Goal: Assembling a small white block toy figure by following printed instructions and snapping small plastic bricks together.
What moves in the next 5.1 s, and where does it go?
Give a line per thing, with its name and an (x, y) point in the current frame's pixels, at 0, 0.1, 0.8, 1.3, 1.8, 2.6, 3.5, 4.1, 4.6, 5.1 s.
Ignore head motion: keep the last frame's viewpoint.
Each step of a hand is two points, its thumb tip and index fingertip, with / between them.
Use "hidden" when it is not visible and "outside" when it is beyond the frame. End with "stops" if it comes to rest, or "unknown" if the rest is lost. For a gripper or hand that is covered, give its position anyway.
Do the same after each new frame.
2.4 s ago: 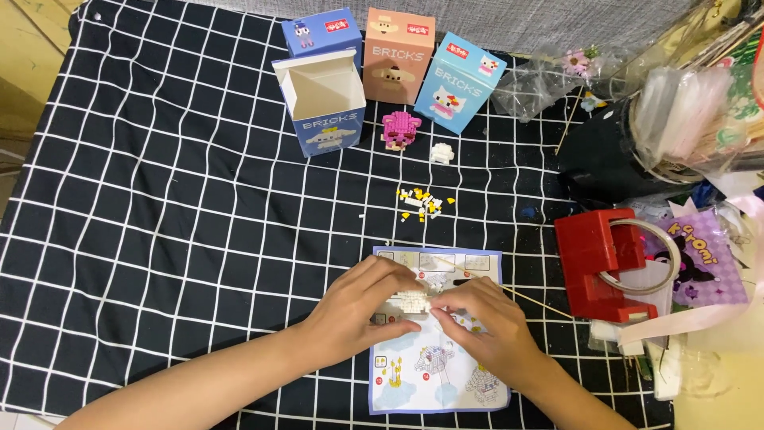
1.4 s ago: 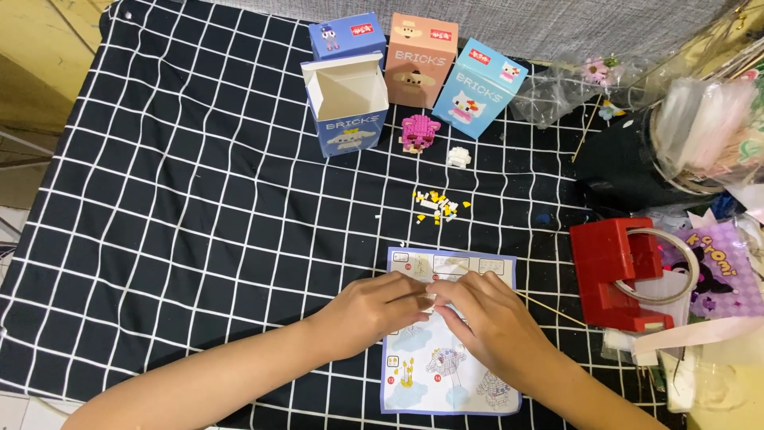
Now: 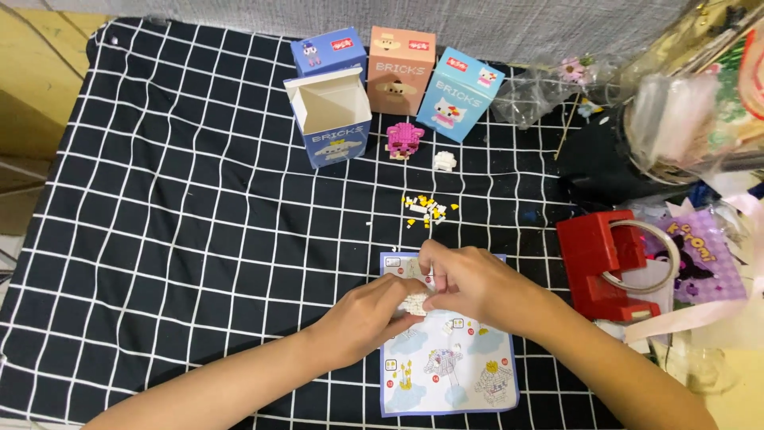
white brick figure assembly: (413, 305) (414, 304) (420, 302) (420, 304) (426, 312) (426, 316) (422, 313) stops
left hand: (419, 320)/(424, 296) (419, 322)/(423, 295) (420, 319)/(422, 291) (423, 330)/(420, 289) (424, 336)/(427, 306) (416, 331)/(433, 306) (418, 338)/(432, 302) (415, 333)/(430, 298) stops
right hand: (423, 308)/(429, 280) (428, 311)/(433, 279) (465, 332)/(457, 324) (470, 320)/(468, 323) (455, 305)/(443, 285) (450, 327)/(453, 321) (440, 339)/(435, 330) (424, 329)/(425, 313) (434, 329)/(415, 314) (427, 324)/(429, 346)

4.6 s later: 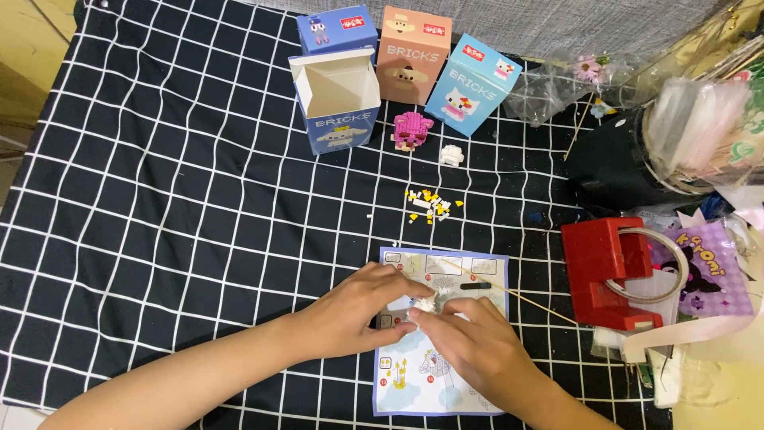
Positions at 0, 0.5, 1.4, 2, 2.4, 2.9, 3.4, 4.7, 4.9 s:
right hand: (433, 330)/(415, 314) (426, 324)/(426, 347) (453, 333)/(451, 327) (448, 338)/(435, 323) (434, 337)/(436, 326) (433, 335)/(434, 323) (435, 339)/(429, 320) (447, 336)/(431, 319) (448, 332)/(437, 318)

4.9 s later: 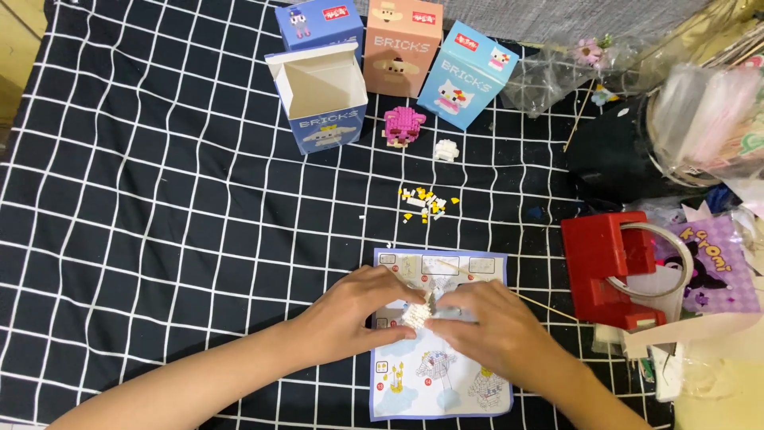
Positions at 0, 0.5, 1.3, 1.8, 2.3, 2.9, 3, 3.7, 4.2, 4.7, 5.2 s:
white brick figure assembly: (417, 314) (419, 316) (421, 317) (420, 317) (416, 320) (415, 320) (416, 320) (418, 323) (417, 321) (413, 325) (374, 268)
left hand: (413, 338)/(424, 304) (412, 341)/(424, 307) (413, 341)/(425, 306) (412, 339)/(426, 305) (409, 338)/(426, 306) (408, 339)/(425, 305) (409, 339)/(425, 305) (410, 341)/(424, 312) (409, 341)/(423, 310) (399, 328)/(423, 312) (394, 288)/(384, 257)
right hand: (444, 336)/(432, 324) (471, 344)/(460, 329) (467, 324)/(458, 312) (453, 308)/(442, 295) (442, 330)/(428, 321) (451, 346)/(425, 323) (455, 344)/(426, 323) (464, 342)/(436, 330) (459, 340)/(429, 323) (476, 319)/(465, 300) (463, 320)/(457, 319)

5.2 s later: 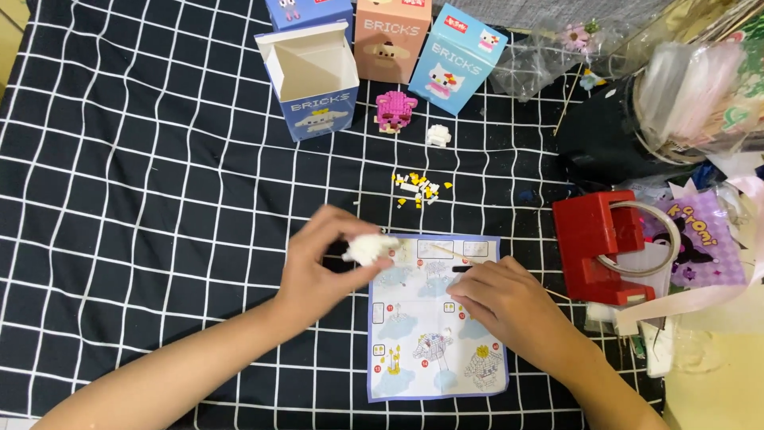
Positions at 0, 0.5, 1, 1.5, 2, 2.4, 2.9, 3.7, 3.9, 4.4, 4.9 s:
white brick figure assembly: (370, 248) (372, 249) (377, 265) (386, 285) (385, 289) (385, 290) (386, 288) (391, 296) (393, 300) stops
left hand: (391, 268)/(380, 238) (392, 261)/(376, 230) (396, 282)/(388, 248) (397, 296)/(398, 272) (396, 300)/(401, 278) (396, 300)/(402, 278) (395, 296)/(397, 274) (396, 307)/(399, 282) (397, 312)/(398, 286) stops
right hand: (459, 301)/(453, 300) (438, 278)/(428, 272) (428, 299)/(420, 292) (409, 299)/(401, 289) (406, 306)/(395, 295) (408, 300)/(401, 291) (410, 291)/(407, 286) (422, 291)/(413, 261) (406, 311)/(395, 265) (398, 312)/(392, 288) (405, 321)/(392, 284)

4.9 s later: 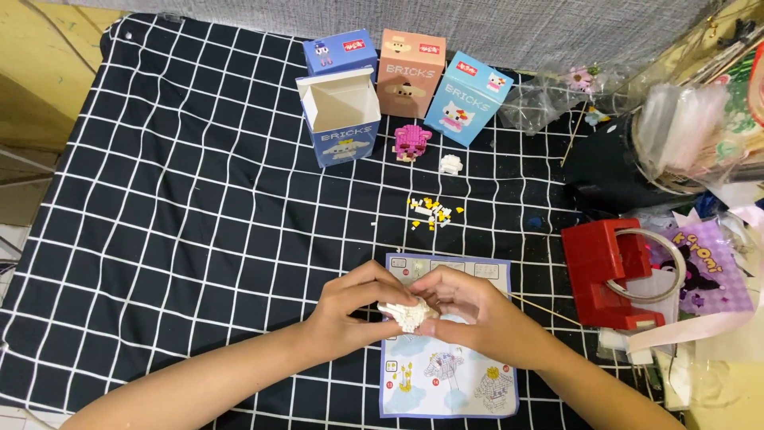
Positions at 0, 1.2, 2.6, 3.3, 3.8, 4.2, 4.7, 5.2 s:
white brick figure assembly: (408, 314) (420, 329) (417, 320) (412, 310) (405, 313) (402, 308) (405, 308) (410, 315)
left hand: (411, 326)/(413, 301) (422, 353)/(429, 323) (417, 336)/(424, 287) (407, 329)/(421, 301) (410, 329)/(414, 303) (409, 325)/(412, 299) (411, 328)/(417, 297) (414, 338)/(421, 305)
right hand: (418, 332)/(406, 297) (474, 248)/(461, 234) (485, 315)/(456, 291) (386, 222)/(389, 236) (424, 324)/(414, 311) (421, 315)/(413, 307) (427, 318)/(416, 306) (433, 323)/(419, 311)

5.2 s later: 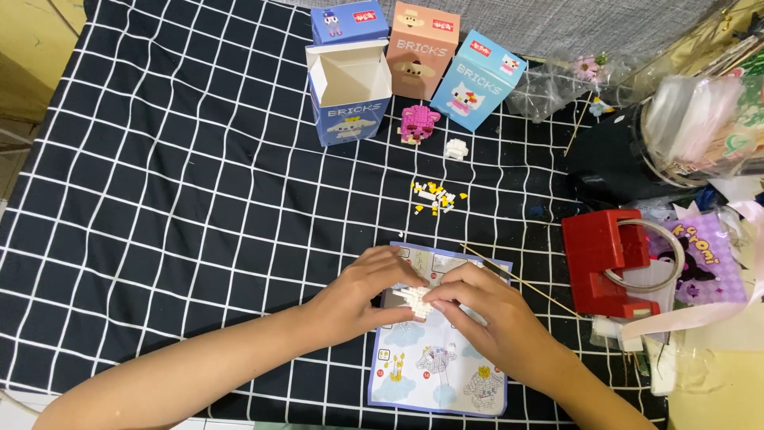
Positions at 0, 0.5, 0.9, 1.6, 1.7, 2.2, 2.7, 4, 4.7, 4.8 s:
white brick figure assembly: (415, 300) (415, 301) (415, 306) (414, 303) (415, 302) (418, 295) (419, 281) (415, 293) (421, 295) (422, 293)
left hand: (418, 323)/(427, 290) (418, 321)/(425, 291) (420, 323)/(426, 298) (420, 318)/(425, 294) (420, 320)/(426, 292) (415, 311)/(430, 281) (417, 297)/(428, 268) (414, 306)/(429, 283) (416, 308)/(439, 276) (416, 306)/(440, 275)
right hand: (439, 308)/(425, 296) (434, 310)/(427, 297) (428, 318)/(426, 309) (428, 311)/(428, 299) (433, 311)/(432, 301) (451, 295)/(438, 285) (443, 289)/(441, 281) (423, 300)/(429, 272) (428, 294)/(430, 271) (429, 293)/(430, 271)

